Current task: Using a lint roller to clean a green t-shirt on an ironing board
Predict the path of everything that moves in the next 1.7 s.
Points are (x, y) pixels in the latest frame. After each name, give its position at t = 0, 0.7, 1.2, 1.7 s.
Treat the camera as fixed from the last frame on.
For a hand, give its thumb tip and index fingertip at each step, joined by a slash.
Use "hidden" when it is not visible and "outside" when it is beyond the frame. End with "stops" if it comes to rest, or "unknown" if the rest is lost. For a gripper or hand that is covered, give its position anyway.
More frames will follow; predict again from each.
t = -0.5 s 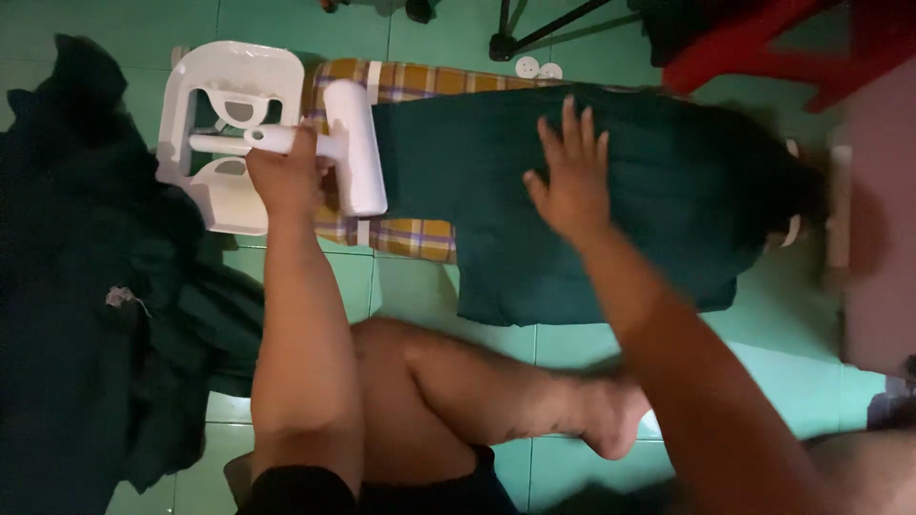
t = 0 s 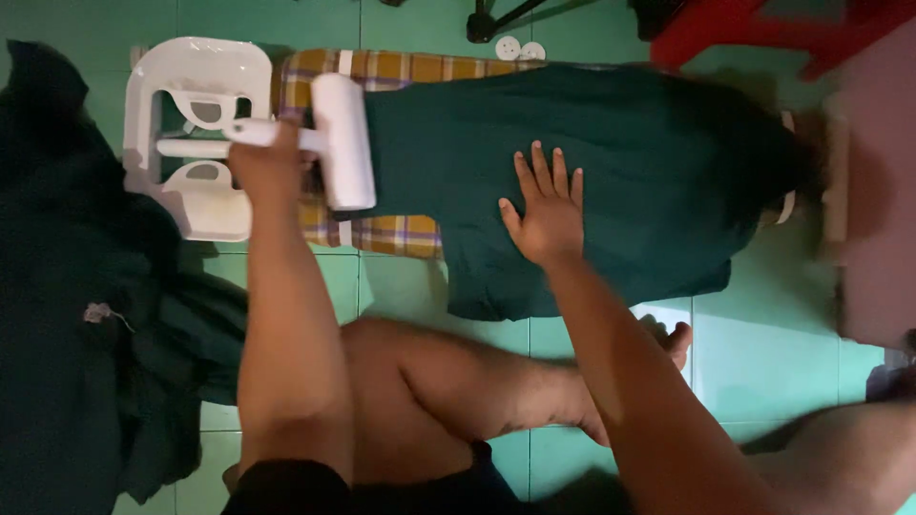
white lint roller: (329, 142) (355, 136) (423, 144) (395, 108)
left hand: (296, 124)/(290, 131) (327, 114)/(319, 125) (391, 118)/(391, 122) (356, 93)/(357, 101)

